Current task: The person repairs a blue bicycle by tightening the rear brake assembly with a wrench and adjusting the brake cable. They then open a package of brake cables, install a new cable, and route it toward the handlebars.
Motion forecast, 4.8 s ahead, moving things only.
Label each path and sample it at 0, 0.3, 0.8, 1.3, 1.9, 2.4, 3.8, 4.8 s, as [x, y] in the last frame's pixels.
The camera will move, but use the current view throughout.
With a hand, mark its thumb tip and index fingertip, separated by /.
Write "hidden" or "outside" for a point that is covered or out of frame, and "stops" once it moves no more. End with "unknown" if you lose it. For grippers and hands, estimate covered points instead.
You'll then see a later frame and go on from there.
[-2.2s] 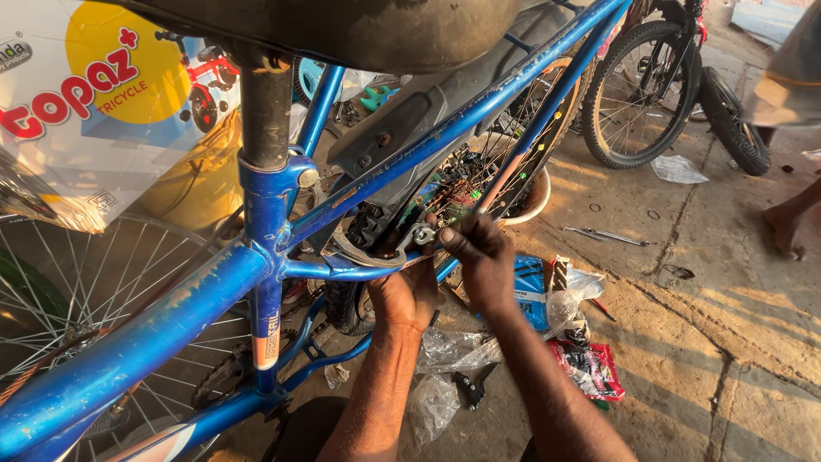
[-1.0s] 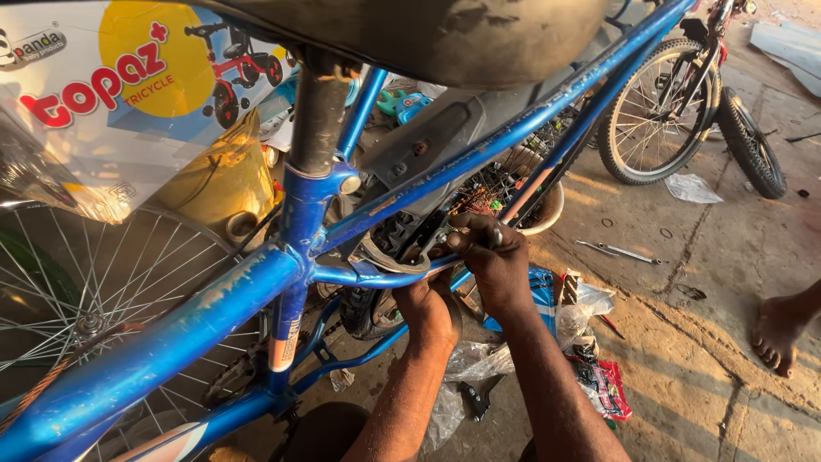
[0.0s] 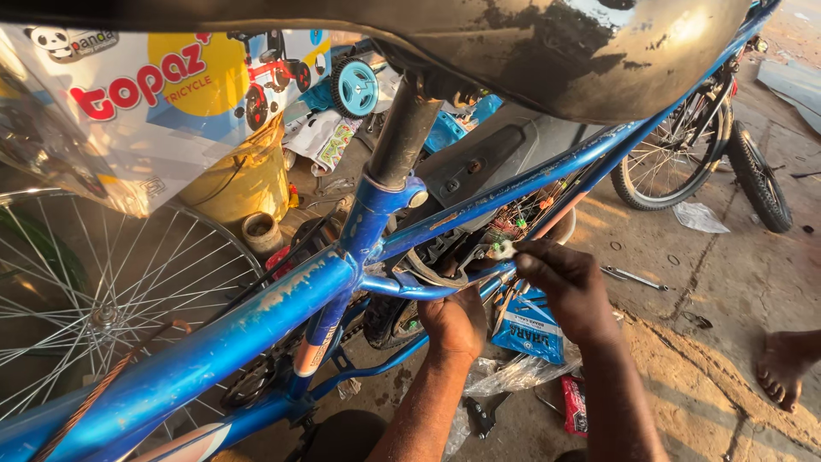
small silver wrench: [504, 252] [498, 247] [490, 256] [506, 257] [442, 235] hidden hidden hidden
left hand: [445, 266]/[450, 245] [443, 265]/[453, 239] [442, 262]/[461, 245] [439, 260]/[456, 240] [432, 255]/[455, 239] [433, 263]/[447, 238] [454, 270]/[439, 258] [449, 256]/[451, 238]
right hand: [520, 259]/[514, 248] [502, 257]/[502, 241] [504, 254]/[508, 244] [513, 262]/[518, 247] [464, 259]/[457, 239] [448, 263]/[440, 231] [434, 290]/[432, 260] [458, 267]/[435, 233]

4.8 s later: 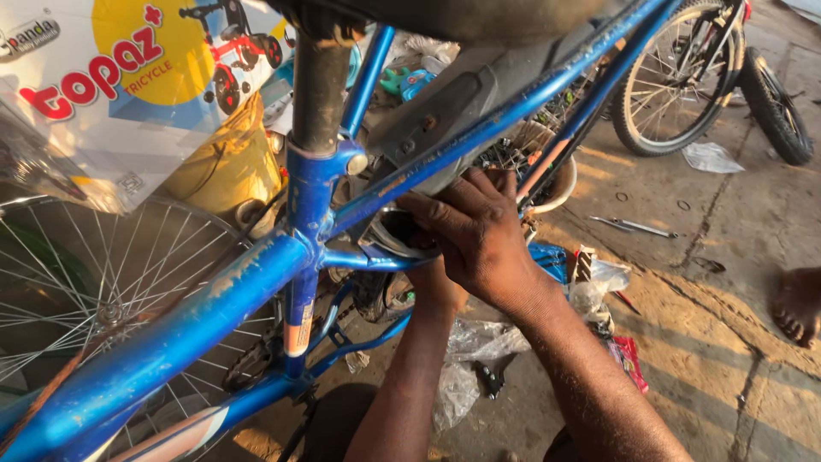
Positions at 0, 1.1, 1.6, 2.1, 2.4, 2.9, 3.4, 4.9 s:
left hand: [433, 221]/[436, 202] [419, 228]/[461, 213] [429, 228]/[451, 217] [455, 232]/[453, 223] [450, 225]/[438, 216] [438, 224]/[453, 214] [418, 218]/[447, 205] [421, 245]/[433, 212]
right hand: [433, 229]/[402, 197] [411, 256]/[393, 204] [409, 253]/[396, 210] [402, 235]/[402, 216] [390, 230]/[394, 212] [397, 235]/[389, 205] [402, 236]/[386, 202] [454, 207]/[449, 183]

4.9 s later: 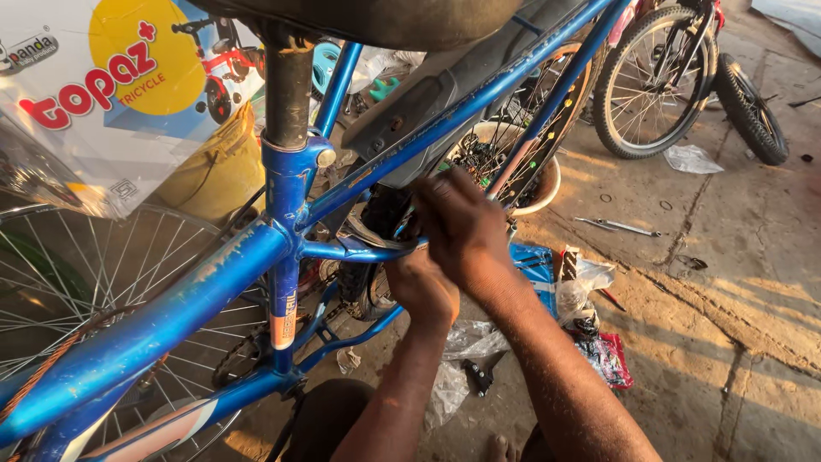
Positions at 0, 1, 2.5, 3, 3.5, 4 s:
small silver wrench: hidden [371, 197] hidden hidden [474, 201] [436, 216]
left hand: [400, 241]/[411, 210] [404, 234]/[408, 210] [454, 227]/[447, 205] [417, 226]/[432, 207] [462, 229]/[455, 219] [455, 236]/[454, 230]
right hand: [426, 202]/[420, 179] [400, 217]/[384, 190] [407, 243]/[367, 200] [400, 230]/[383, 197] [456, 209]/[453, 199] [439, 212]/[431, 222]

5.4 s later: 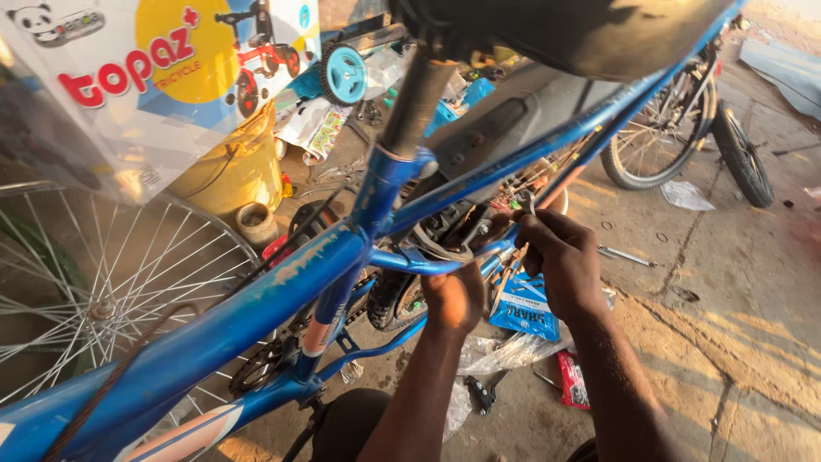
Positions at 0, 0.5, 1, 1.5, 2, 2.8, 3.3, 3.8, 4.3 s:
small silver wrench: [526, 205] [569, 215] [596, 286] [602, 299] [607, 311] [547, 320] [564, 300] [542, 305] [513, 326]
green-handled screwdriver: [611, 418] [611, 418] [611, 418] [611, 418] [553, 344] [534, 341] [561, 336] [525, 339] [492, 334]
left hand: [442, 253]/[456, 229] [445, 252]/[455, 217] [423, 247]/[463, 239] [438, 240]/[462, 217] [450, 242]/[470, 217] [453, 238]/[467, 209] [454, 238]/[468, 210] [458, 237]/[470, 212] [450, 241]/[478, 219]
right hand: [526, 220]/[511, 217] [559, 232]/[550, 230] [594, 306]/[586, 297] [557, 388]/[553, 358] [598, 314]/[587, 316] [526, 324]/[515, 344] [551, 306]/[531, 324] [520, 312]/[503, 324] [491, 326]/[482, 299]

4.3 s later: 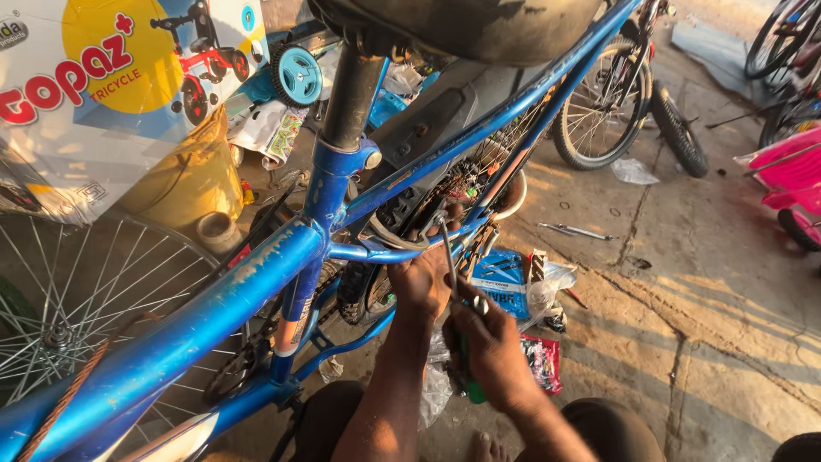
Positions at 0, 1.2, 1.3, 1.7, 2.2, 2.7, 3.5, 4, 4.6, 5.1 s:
small silver wrench: [478, 305] [475, 281] [499, 285] [495, 227] [478, 228] hidden hidden hidden hidden hidden
green-handled screwdriver: [459, 314] [462, 317] [497, 341] [482, 217] [467, 219] [476, 290] hidden hidden hidden hidden
black brake lever: [461, 378] [461, 378] [461, 378] [461, 378] [461, 378] [461, 378] [464, 369] [443, 387] hidden hidden
small crumpled clear plastic bag: [434, 395] [434, 395] [434, 395] [434, 395] [434, 395] [434, 395] [434, 395] [413, 407] [255, 432] [255, 432]
left hand: [413, 232]/[438, 209] [424, 230]/[434, 213] [417, 231]/[424, 218] [408, 232]/[420, 217] [413, 233]/[420, 217] [463, 273]/[461, 271] [464, 285]/[455, 273] [463, 280]/[452, 270] [457, 280]/[444, 268] [457, 284]/[445, 270]
right hand: [457, 308]/[448, 284] [461, 294]/[454, 286] [481, 298]/[470, 294] [458, 229]/[461, 220] [444, 219]/[445, 208] [471, 277]/[464, 278] [444, 386]/[441, 377] [442, 394]/[442, 392] [378, 355]/[365, 349] [428, 289]/[413, 278]

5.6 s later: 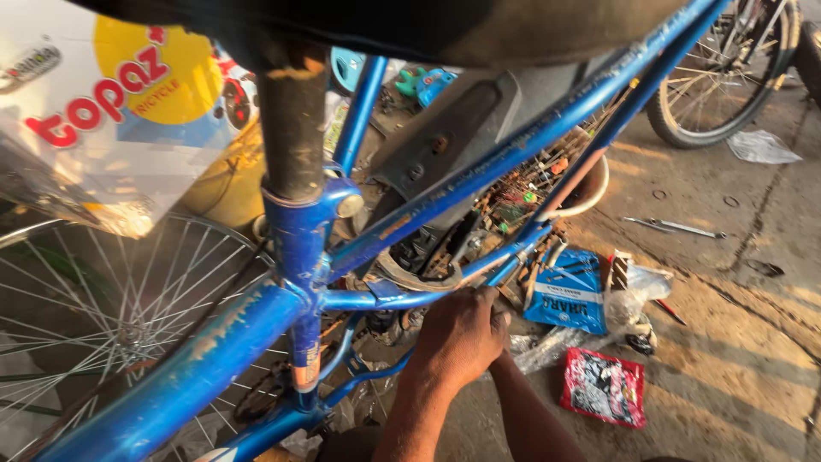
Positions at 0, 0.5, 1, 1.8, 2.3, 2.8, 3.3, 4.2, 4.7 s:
blue brake cable packet: [567, 291] [567, 291] [567, 291] [567, 291] [567, 291] [573, 289] [590, 282] [564, 332] [576, 294]
left hand: [508, 317]/[491, 302] [512, 319]/[493, 302] [509, 324]/[492, 303] [511, 329]/[495, 300] [529, 375]/[514, 338] [533, 356]/[517, 325] [537, 362]/[526, 323] [553, 312]/[532, 298] [569, 299]/[553, 278]
right hand: [500, 299]/[477, 289] [502, 322]/[478, 320] [483, 301]/[464, 302] [458, 378]/[467, 372] [508, 389]/[507, 376] [586, 317]/[581, 322] [620, 282]/[618, 291] [614, 370]/[612, 370] [573, 387]/[567, 385]

